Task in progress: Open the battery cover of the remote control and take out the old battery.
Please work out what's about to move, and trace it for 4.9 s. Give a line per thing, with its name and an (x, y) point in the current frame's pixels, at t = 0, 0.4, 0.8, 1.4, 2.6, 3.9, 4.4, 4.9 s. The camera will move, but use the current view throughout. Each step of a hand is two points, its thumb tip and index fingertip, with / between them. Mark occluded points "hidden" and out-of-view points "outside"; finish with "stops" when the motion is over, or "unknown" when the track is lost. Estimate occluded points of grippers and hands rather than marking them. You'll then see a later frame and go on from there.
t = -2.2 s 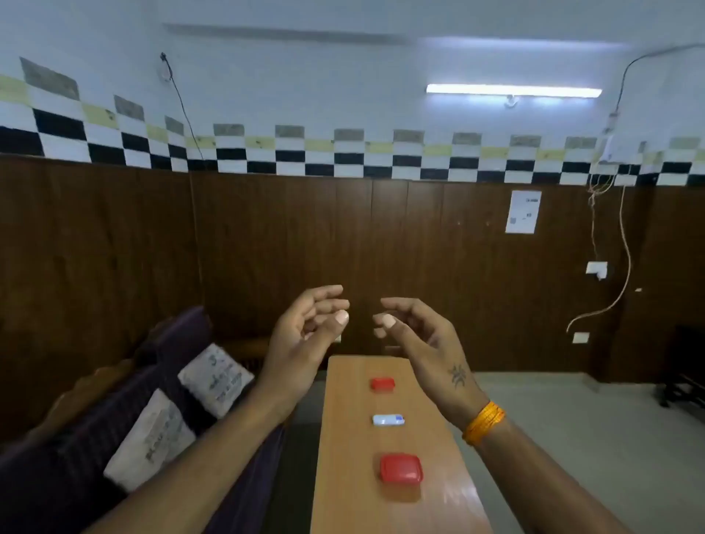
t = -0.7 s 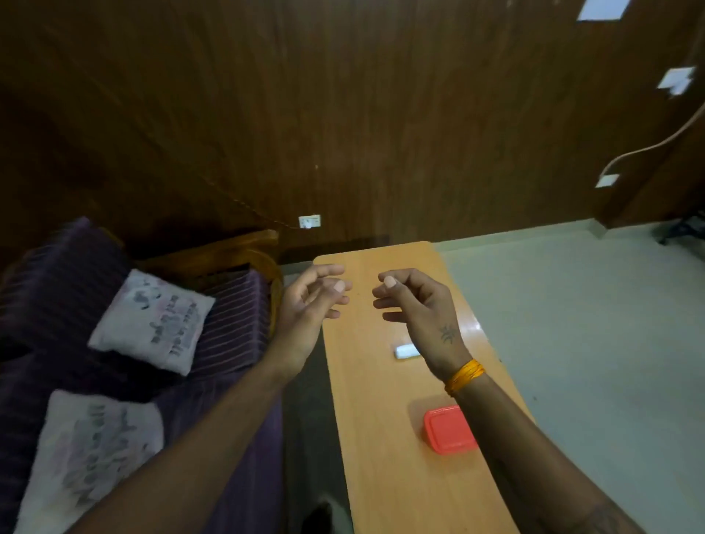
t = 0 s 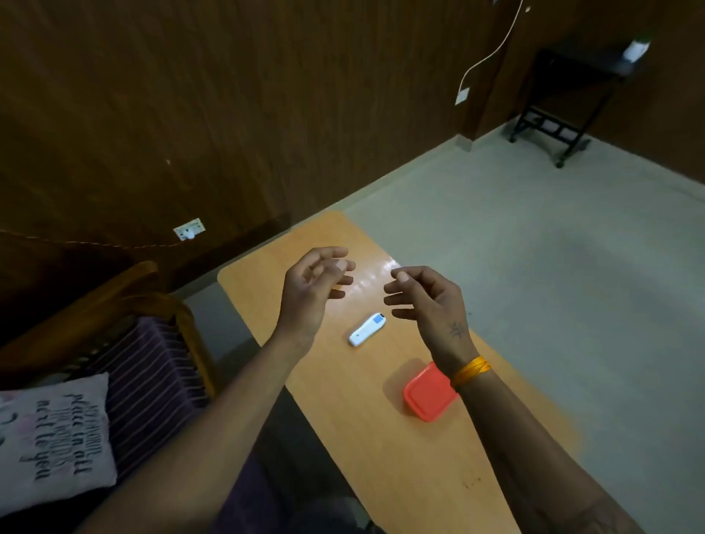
white remote control: (367, 329) (367, 329) (367, 329) (367, 329) (363, 329) (340, 346) (342, 347) (338, 341)
white battery cover: hidden hidden (340, 293) (340, 293) (343, 339) (311, 361) stops
left hand: (339, 262)/(344, 251) (370, 242)/(378, 240) (363, 219)/(371, 225) (354, 257)/(360, 262) (349, 331)/(356, 330) (327, 347)/(331, 352) (331, 349)/(330, 353) (329, 342)/(333, 345)
right hand: (404, 276)/(393, 279) (420, 255)/(411, 257) (408, 246)/(403, 246) (394, 293)/(390, 292) (357, 333)/(369, 328) (328, 350)/(326, 354) (333, 351)/(330, 354) (324, 351)/(336, 353)

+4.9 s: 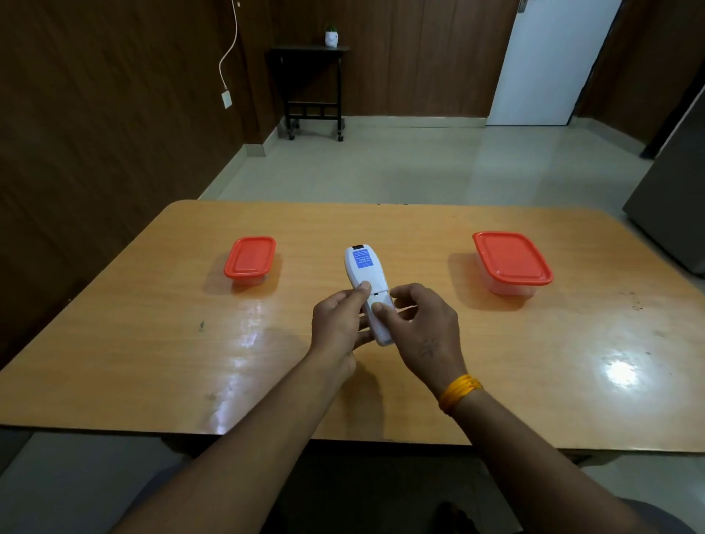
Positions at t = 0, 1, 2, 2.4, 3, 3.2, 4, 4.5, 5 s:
white remote control: (370, 288) (363, 308) (356, 327) (358, 329) (361, 328) (360, 330) (356, 330) stops
white battery cover: (381, 320) (403, 329) hidden hidden hidden hidden hidden hidden hidden
blue battery: hidden (368, 327) (356, 340) (358, 344) (358, 345) (358, 346) (324, 332) hidden hidden
blue battery: hidden (374, 326) (363, 340) (365, 343) (365, 348) (365, 345) (364, 343) (362, 341) (360, 339)
left hand: (368, 286)/(373, 290) (361, 298)/(362, 305) (346, 340)/(351, 320) (343, 341)/(351, 328) (345, 334)/(352, 330) (338, 328)/(350, 329) (325, 319)/(336, 314) (366, 364)/(349, 312) (367, 364)/(353, 343)
right hand: (377, 302)/(392, 292) (392, 326)/(414, 319) (361, 327)/(370, 326) (370, 332)/(369, 325) (373, 332)/(363, 324) (373, 331)/(364, 323) (368, 333)/(363, 327) (365, 341)/(358, 336) (363, 341)/(361, 336)

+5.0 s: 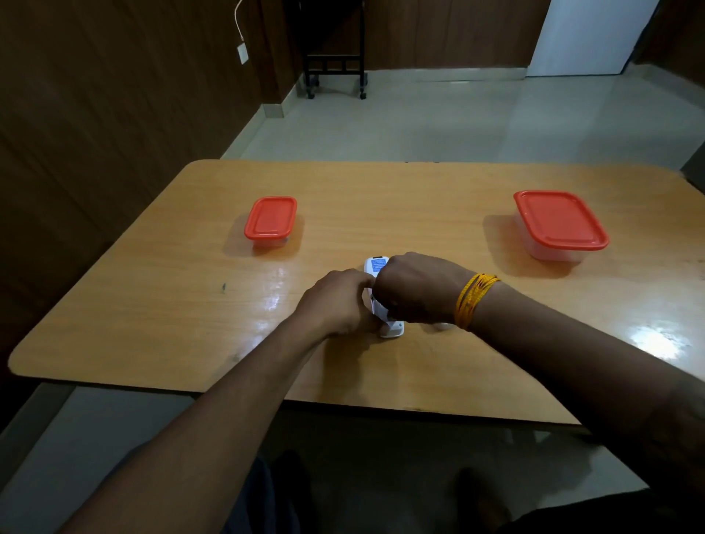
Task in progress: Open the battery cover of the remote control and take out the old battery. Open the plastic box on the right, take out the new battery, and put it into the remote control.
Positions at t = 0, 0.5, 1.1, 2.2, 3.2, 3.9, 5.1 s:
blue battery: (387, 304) (385, 302) (411, 284) hidden (526, 312) stops
large clear plastic box: (554, 246) (554, 246) (554, 246) (554, 246) (554, 246) (550, 245) (469, 240)
large red lid: (560, 219) (560, 219) (560, 219) (560, 219) (560, 219) (560, 219) (487, 219)
left hand: (395, 330)/(381, 308) (386, 321)/(376, 277) (371, 296)/(391, 285) (516, 298)/(521, 286) (518, 283)/(510, 268) (544, 232)/(531, 234) (508, 256)/(449, 194)
right hand: (391, 307)/(388, 302) (399, 318)/(392, 319) (413, 288)/(430, 292) (535, 307)/(535, 301) (534, 284)/(532, 286) (561, 256)/(570, 244) (500, 243)/(502, 217)

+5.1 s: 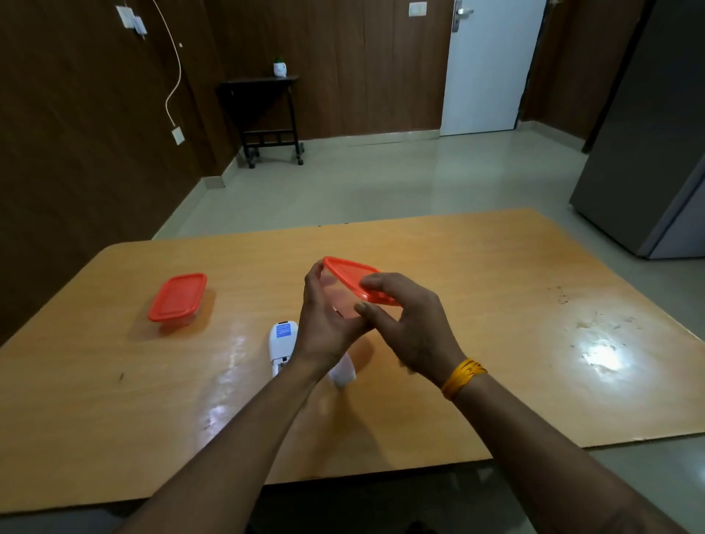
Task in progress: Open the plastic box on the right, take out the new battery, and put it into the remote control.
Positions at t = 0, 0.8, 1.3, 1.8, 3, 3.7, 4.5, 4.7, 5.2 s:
blue battery: (413, 358) (413, 358) (413, 358) (413, 358) (413, 358) (407, 320) (401, 281) (403, 286) (407, 296)
large clear plastic box: (347, 299) (350, 288) (359, 279) (380, 297) (400, 297) stops
large red lid: (359, 280) (359, 264) (376, 244) (427, 244) (461, 319) (468, 314) stops
left hand: (378, 311)/(325, 261) (377, 309)/(329, 254) (367, 302)/(326, 253) (389, 316)/(346, 276) (393, 305)/(363, 283) (402, 351)/(400, 353) (368, 302)/(368, 298) (367, 301)/(368, 299) (424, 317)/(424, 312)
right hand: (360, 302)/(365, 278) (386, 286)/(384, 266) (406, 274)/(404, 261) (444, 266)/(442, 277) (463, 300)/(474, 299) (417, 345)/(421, 346) (407, 289)/(408, 286) (410, 294)/(408, 292) (456, 303)/(455, 304)

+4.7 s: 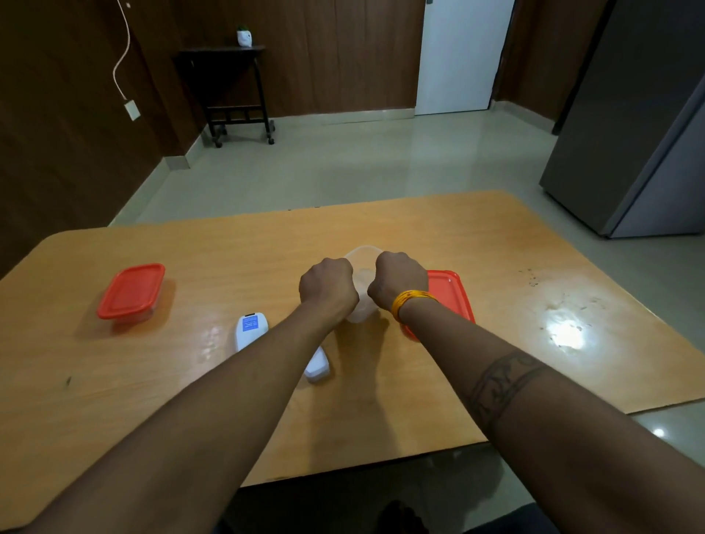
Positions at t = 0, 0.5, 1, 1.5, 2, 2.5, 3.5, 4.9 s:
blue battery: (376, 273) (380, 283) (384, 294) (384, 294) hidden hidden hidden hidden
large clear plastic box: (363, 284) (363, 284) (363, 284) (363, 284) (363, 284) (363, 284) (375, 328) (392, 317)
large red lid: (443, 299) (443, 299) (458, 311) (465, 314) (463, 297) (387, 285) (377, 303) (394, 305)
left hand: (340, 290)/(340, 288) (398, 305)/(398, 300) (431, 332)/(423, 307) (438, 338)/(428, 317) (433, 264)/(439, 287) (353, 263)/(363, 262) (350, 279)/(341, 290) (364, 272)/(366, 308)
right hand: (384, 281)/(382, 279) (431, 290)/(430, 291) (468, 315)/(477, 317) (467, 322)/(484, 318) (444, 277)/(441, 278) (404, 281)/(420, 276) (399, 292)/(410, 287) (430, 253)/(417, 299)

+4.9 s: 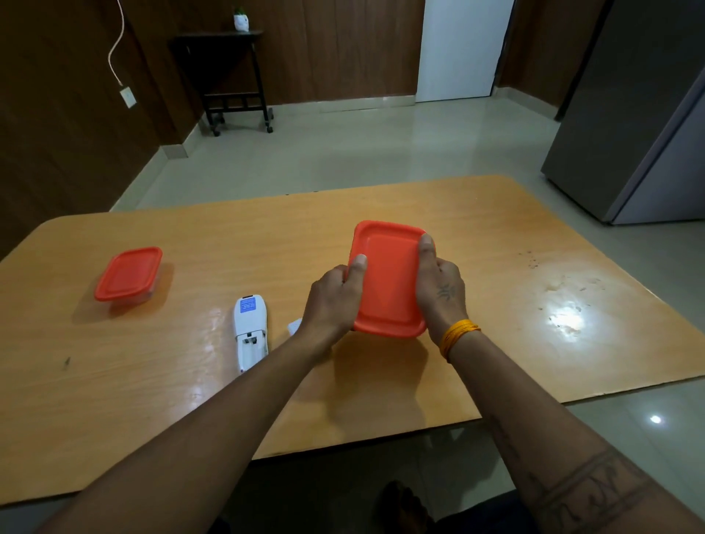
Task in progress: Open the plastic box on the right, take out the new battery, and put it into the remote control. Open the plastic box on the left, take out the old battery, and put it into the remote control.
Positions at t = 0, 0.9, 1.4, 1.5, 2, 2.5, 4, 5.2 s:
large clear plastic box: (388, 292) (352, 288) (408, 260) (436, 244) (511, 195) (521, 184) (508, 177) hidden
large red lid: (389, 277) (351, 276) (402, 250) (428, 236) (506, 186) (518, 170) (508, 159) hidden
left hand: (361, 250)/(363, 289) (306, 227)/(327, 264) (367, 243)/(358, 260) (392, 246)/(386, 260) (466, 211)/(470, 213) (486, 188)/(488, 189) (245, 281)/(255, 274) (94, 288)/(104, 286)
right hand: (428, 232)/(414, 279) (378, 250)/(375, 287) (437, 237)/(437, 256) (458, 231)/(456, 247) (524, 190)/(520, 197) (541, 188)/(532, 182) (302, 275)/(292, 289) (147, 272)/(154, 277)

